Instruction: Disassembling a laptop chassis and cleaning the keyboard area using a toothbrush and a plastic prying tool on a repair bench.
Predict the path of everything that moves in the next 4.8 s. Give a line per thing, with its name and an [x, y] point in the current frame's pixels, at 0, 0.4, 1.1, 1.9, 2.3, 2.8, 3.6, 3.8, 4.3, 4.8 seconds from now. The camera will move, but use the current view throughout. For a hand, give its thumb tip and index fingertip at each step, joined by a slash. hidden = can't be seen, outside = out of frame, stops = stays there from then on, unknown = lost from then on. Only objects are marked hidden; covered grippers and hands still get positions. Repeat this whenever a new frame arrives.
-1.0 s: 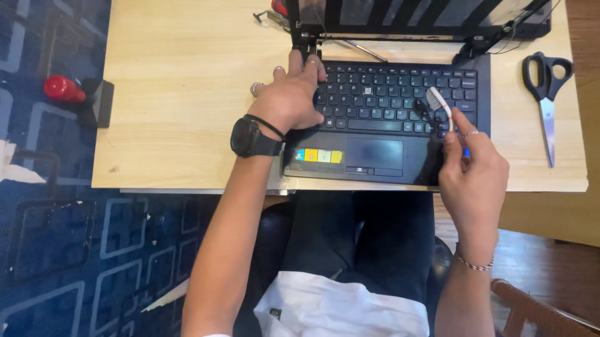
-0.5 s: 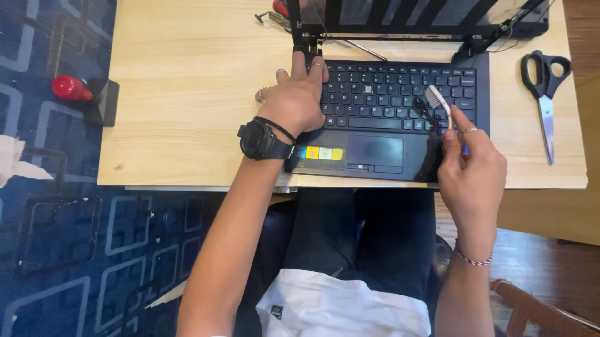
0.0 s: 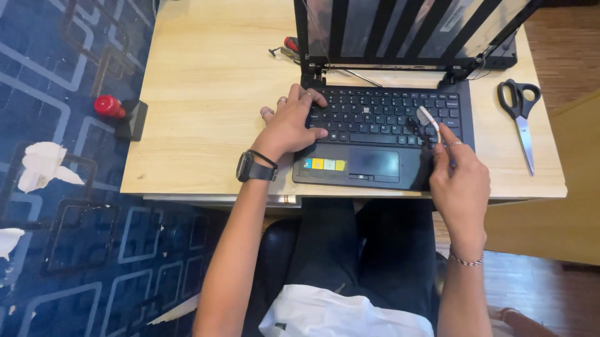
white and orange toothbrush: [439, 139] [439, 140] [439, 141] [437, 140] [426, 135] [336, 147] [322, 139] [333, 153] [324, 136] [340, 149]
left hand: [325, 135]/[323, 109] [312, 128]/[315, 113] [310, 141]/[311, 135] [305, 143]/[312, 136] [304, 136]/[311, 140] [293, 132]/[302, 132] [300, 124]/[304, 131] [301, 126]/[304, 132] [302, 126]/[303, 132] [313, 130]/[309, 138]
right hand: [442, 149]/[441, 151] [440, 149]/[439, 145] [441, 150]/[440, 132] [440, 152]/[440, 132] [428, 153]/[427, 125] [358, 171]/[337, 142] [338, 161]/[321, 135] [349, 179]/[333, 150] [339, 156]/[321, 136] [342, 156]/[333, 145]

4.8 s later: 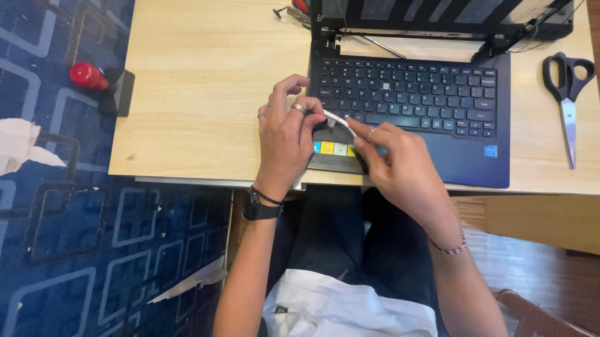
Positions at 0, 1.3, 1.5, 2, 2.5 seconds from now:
white and orange toothbrush: [354, 134] [459, 100] stops
left hand: [324, 110]/[319, 119] [330, 111]/[324, 115] [328, 110]/[325, 117] [326, 111]/[319, 82] [324, 109]/[332, 66]
right hand: [356, 142]/[347, 129] [464, 103]/[457, 82] stops

